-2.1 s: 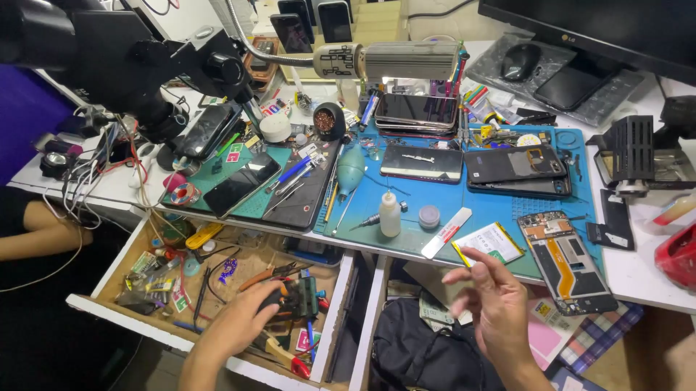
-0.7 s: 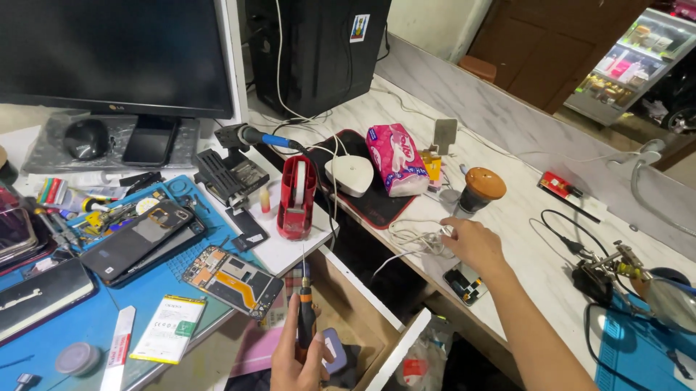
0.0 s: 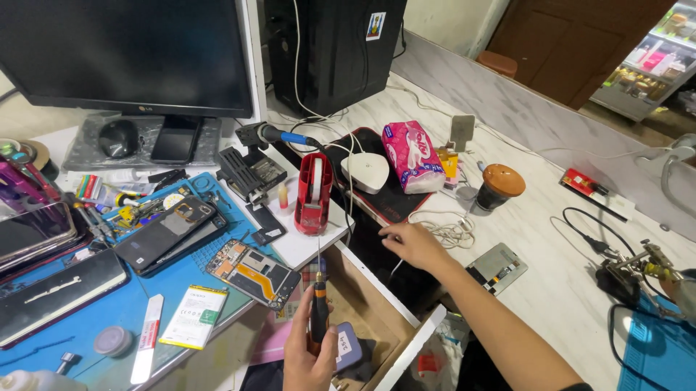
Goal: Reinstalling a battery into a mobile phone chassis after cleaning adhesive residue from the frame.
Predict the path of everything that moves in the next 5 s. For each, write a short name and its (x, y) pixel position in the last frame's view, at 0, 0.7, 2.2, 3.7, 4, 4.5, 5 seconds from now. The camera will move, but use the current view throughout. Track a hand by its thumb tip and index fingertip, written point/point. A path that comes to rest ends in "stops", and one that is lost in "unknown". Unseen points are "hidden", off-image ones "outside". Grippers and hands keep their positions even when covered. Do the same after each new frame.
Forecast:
orange and black rotary tool: (319, 311) (320, 314) (329, 327) (265, 318) (217, 293) (221, 293) (211, 296)
white power cable: (350, 201) (350, 201) (399, 205) (313, 294) (332, 297) (325, 266) (332, 262)
left hand: (333, 328)/(310, 288) (333, 332)/(312, 290) (348, 336)/(345, 331) (274, 316)/(264, 289) (215, 280)/(216, 278) (213, 282)/(209, 265) (224, 286)/(203, 267)
right hand: (385, 243)/(381, 235) (358, 241)/(355, 225) (400, 198)/(390, 197) (334, 275)/(343, 292) (319, 284)/(319, 287) (299, 296)/(318, 299) (302, 291)/(326, 301)

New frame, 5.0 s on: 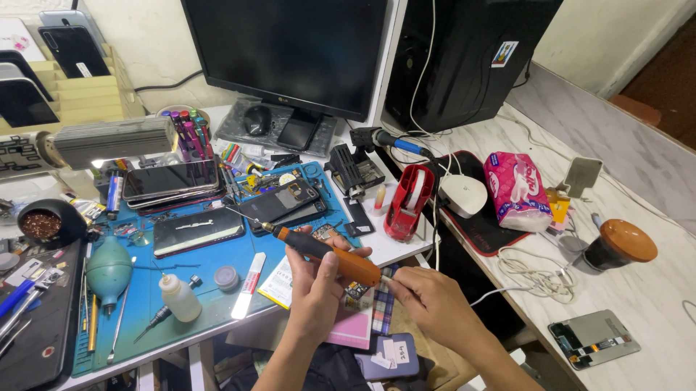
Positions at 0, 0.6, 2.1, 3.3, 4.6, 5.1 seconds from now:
orange and black rotary tool: (328, 255) (334, 256) (500, 209) (501, 220) stops
white power cable: (436, 258) (441, 250) (461, 277) stops
phone chassis frame: (328, 236) (328, 236) (328, 236) (328, 236) (336, 257) (339, 240)
left hand: (331, 254)/(316, 233) (335, 251)/(323, 234) (354, 262)/(358, 239) (349, 314)/(351, 295) (346, 267)/(345, 288) (368, 274)/(358, 286)
right hand: (389, 282)/(409, 298) (381, 294)/(379, 265) (499, 223)/(513, 236) (378, 224)/(380, 195) (361, 241)/(358, 234) (355, 256)/(354, 216)

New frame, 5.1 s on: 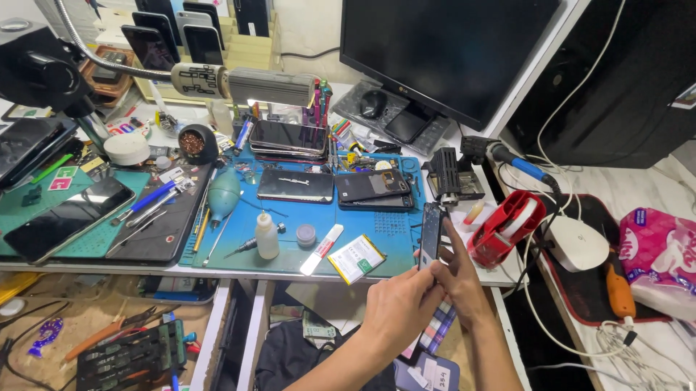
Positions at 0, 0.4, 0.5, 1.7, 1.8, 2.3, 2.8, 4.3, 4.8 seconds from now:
phone chassis frame: (431, 237) (443, 237) (446, 236) (420, 238) (415, 240) (426, 241) stops
thin metal scraper tool: (215, 241) (215, 241) (215, 241) (215, 241) (215, 241) (215, 241) (215, 241) (199, 245) (202, 215)
left hand: (438, 284)/(424, 291) (417, 298)/(414, 303) (416, 302)/(414, 305) (356, 299)/(373, 280) (332, 270)/(351, 251) (229, 240)/(242, 228) (235, 249)/(234, 253) (176, 256)/(178, 248) (204, 223)/(208, 226)
right hand: (432, 261)/(442, 222) (418, 259)/(456, 215) (420, 258)/(457, 214) (461, 237)/(419, 224) (456, 237)/(414, 224) (457, 242)/(423, 223) (456, 241)/(416, 227) (458, 244)/(423, 226) (456, 240)/(412, 228)

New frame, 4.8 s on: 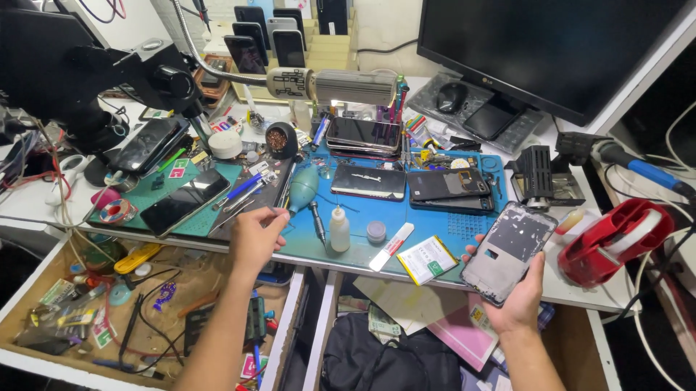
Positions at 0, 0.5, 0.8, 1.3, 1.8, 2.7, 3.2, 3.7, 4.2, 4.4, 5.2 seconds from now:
phone chassis frame: (509, 252) (498, 255) (483, 260) (491, 255) (502, 256) (503, 255) (507, 265) (502, 258) (476, 258) stops
thin metal scraper tool: (283, 206) (371, 263) (441, 308) (438, 289) (435, 307) (449, 317) (449, 328) (421, 298) (426, 286) (429, 284) (429, 274)
left hand: (284, 213)/(287, 216) (400, 300)/(411, 275) (432, 306)/(460, 303) (451, 289)/(464, 288) (464, 302)/(471, 295) (470, 300)/(473, 290) (472, 306)/(473, 293) (451, 294)/(456, 290) (459, 290)/(463, 289) (460, 288)/(465, 290) (452, 284)/(461, 285)
right hand: (543, 251)/(489, 233) (530, 249)/(480, 233) (514, 249)/(463, 242) (524, 251)/(471, 239) (535, 258)/(480, 240) (535, 262)/(489, 240) (539, 269)/(495, 243) (531, 256)/(486, 238) (506, 247)/(455, 248) stops

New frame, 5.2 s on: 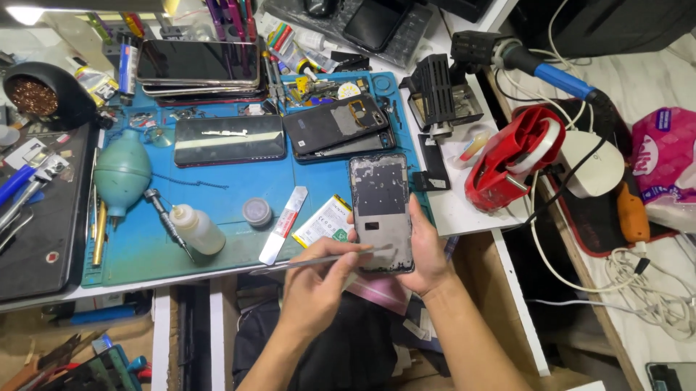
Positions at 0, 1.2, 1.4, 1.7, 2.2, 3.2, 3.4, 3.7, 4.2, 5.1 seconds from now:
thin metal scraper tool: (332, 258) (322, 256) (328, 261) (326, 259) (326, 269) (322, 258) (330, 266) (335, 270) (309, 257) (319, 268)

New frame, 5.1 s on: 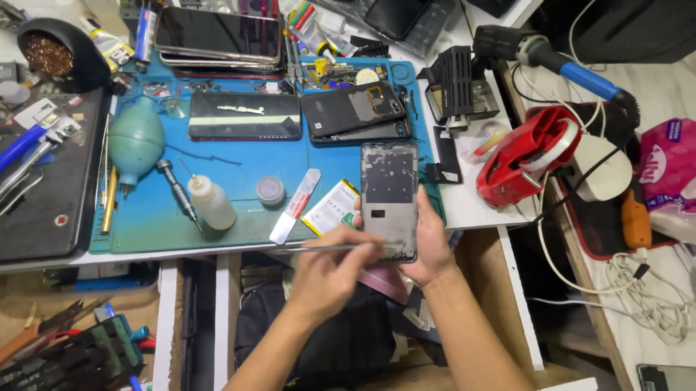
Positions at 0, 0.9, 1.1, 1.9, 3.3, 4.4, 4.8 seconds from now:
phone chassis frame: (389, 202) (401, 200) (401, 198) (438, 194) (493, 172) (378, 204) (376, 204)
thin metal scraper tool: (332, 248) (308, 248) (313, 254) (318, 283) (320, 284) (325, 262) (326, 251)
left hand: (371, 247)/(379, 247) (349, 242)/(356, 243) (355, 250)/(363, 250) (363, 267)/(368, 260) (358, 270)/(361, 260) (364, 255)/(370, 249) (365, 247)/(370, 248)
right hand: (425, 185)/(367, 192) (432, 183)/(371, 190) (433, 183)/(371, 193) (475, 195)/(411, 173) (503, 207)/(486, 146) (412, 189)/(348, 199) (412, 188)/(347, 202)

